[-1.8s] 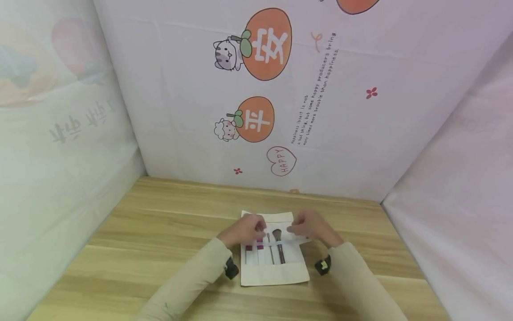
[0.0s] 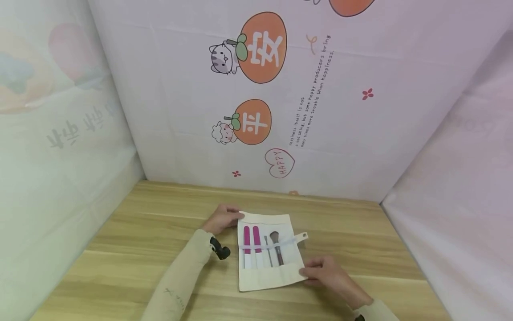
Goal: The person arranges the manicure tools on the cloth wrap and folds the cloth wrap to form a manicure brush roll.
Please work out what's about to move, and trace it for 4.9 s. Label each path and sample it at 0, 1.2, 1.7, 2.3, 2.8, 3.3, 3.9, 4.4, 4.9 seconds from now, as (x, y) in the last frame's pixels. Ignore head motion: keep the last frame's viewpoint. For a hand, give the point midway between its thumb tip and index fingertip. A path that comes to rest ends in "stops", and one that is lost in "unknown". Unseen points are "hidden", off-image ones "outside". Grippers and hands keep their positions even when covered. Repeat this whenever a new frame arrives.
left hand: (248, 215) (228, 233) (230, 259) (234, 278) (234, 261) (236, 274) (237, 273) (237, 261) (235, 253)
right hand: (306, 271) (308, 242) (303, 227) (297, 222) (309, 235) (305, 274) (302, 274) (300, 262) (299, 252)

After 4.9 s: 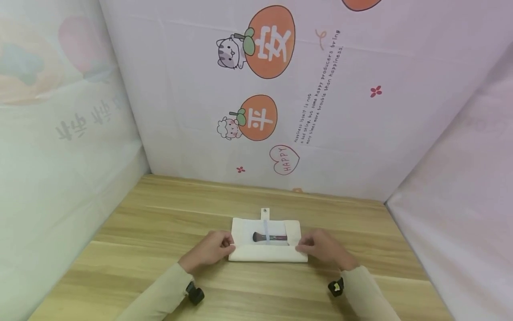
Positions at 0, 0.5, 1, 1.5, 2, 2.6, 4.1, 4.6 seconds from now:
cream cloth tool wrap with snap tab: (267, 242) (267, 241) (267, 241) (267, 238) (267, 235) stops
left hand: (239, 249) (238, 247) (242, 253) (242, 249) (241, 236) (245, 228) (264, 236) (264, 235)
right hand: (302, 250) (302, 249) (300, 257) (299, 254) (300, 235) (299, 230) (272, 215) (273, 220)

